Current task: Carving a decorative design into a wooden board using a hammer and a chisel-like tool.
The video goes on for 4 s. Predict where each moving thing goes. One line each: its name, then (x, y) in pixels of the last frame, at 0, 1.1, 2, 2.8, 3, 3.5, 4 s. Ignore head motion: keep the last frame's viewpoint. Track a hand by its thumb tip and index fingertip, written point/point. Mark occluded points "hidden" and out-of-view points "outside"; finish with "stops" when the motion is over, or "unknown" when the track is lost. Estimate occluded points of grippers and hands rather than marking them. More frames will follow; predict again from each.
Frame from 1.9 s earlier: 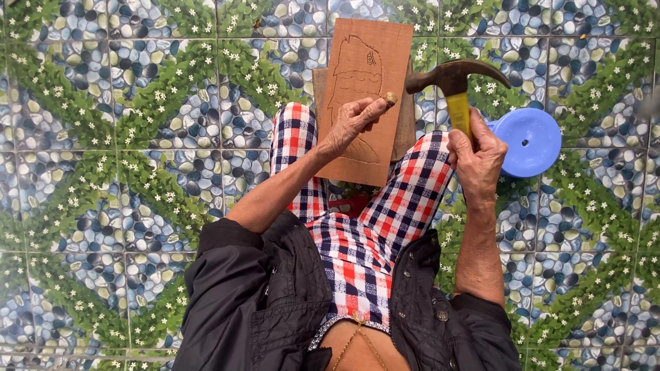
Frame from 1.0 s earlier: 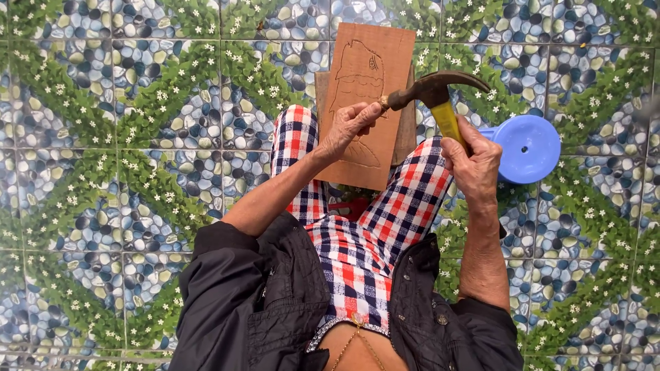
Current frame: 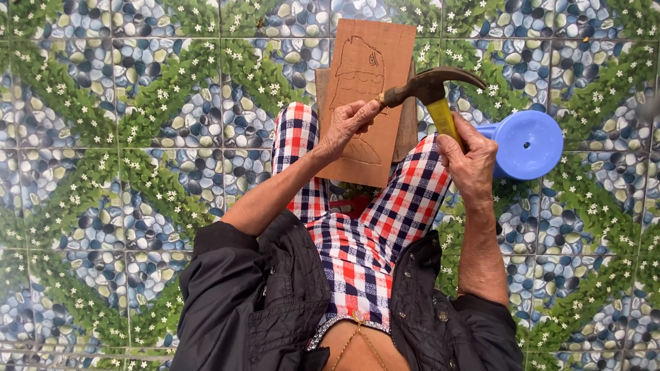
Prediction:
claw hammer with yellow handle: (438, 107) (466, 107) (446, 105) stops
right hand: (443, 132)/(449, 111) (461, 134)/(470, 114) (448, 132)/(457, 109) stops

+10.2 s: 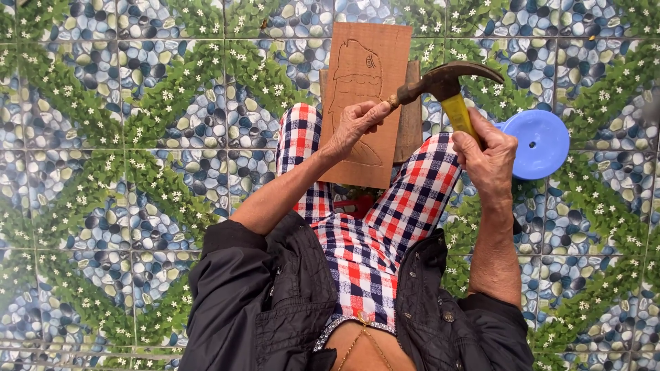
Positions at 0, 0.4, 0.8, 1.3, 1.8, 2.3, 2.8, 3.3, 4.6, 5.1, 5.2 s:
claw hammer with yellow handle: (454, 104) (456, 105) (452, 108) (451, 109) (448, 111) (447, 110) (445, 112) (442, 113) (462, 110) stops
right hand: (456, 131)/(465, 107) (458, 132)/(467, 108) (455, 133)/(463, 109) (453, 135)/(461, 110) (452, 136)/(459, 111) (452, 137)/(458, 114) (449, 137)/(457, 114) (446, 139)/(453, 115) (462, 137)/(469, 115) stops

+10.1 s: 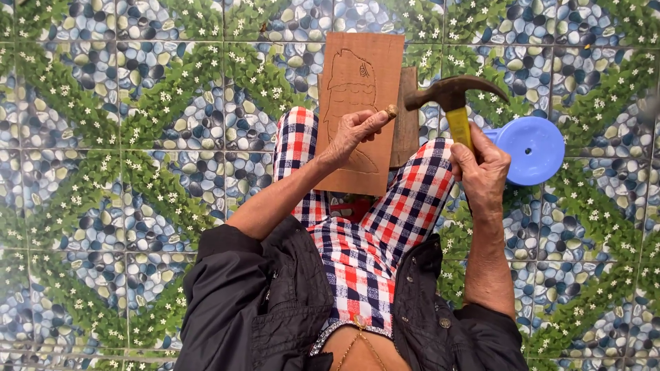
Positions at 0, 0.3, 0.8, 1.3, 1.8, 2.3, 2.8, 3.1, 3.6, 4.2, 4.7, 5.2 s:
claw hammer with yellow handle: (457, 116) (458, 117) (453, 120) (449, 125) (446, 126) (448, 129) (458, 121) (455, 123) (447, 124) (448, 125) (448, 126) (455, 121)
right hand: (457, 143)/(464, 120) (456, 143)/(465, 121) (452, 146)/(461, 123) (451, 148)/(458, 127) (447, 150)/(454, 129) (450, 152)/(458, 131) (457, 148)/(465, 126) (454, 149)/(461, 128) (448, 148)/(455, 127) (450, 149)/(457, 128) (449, 150)/(456, 129) (453, 145)/(462, 123)

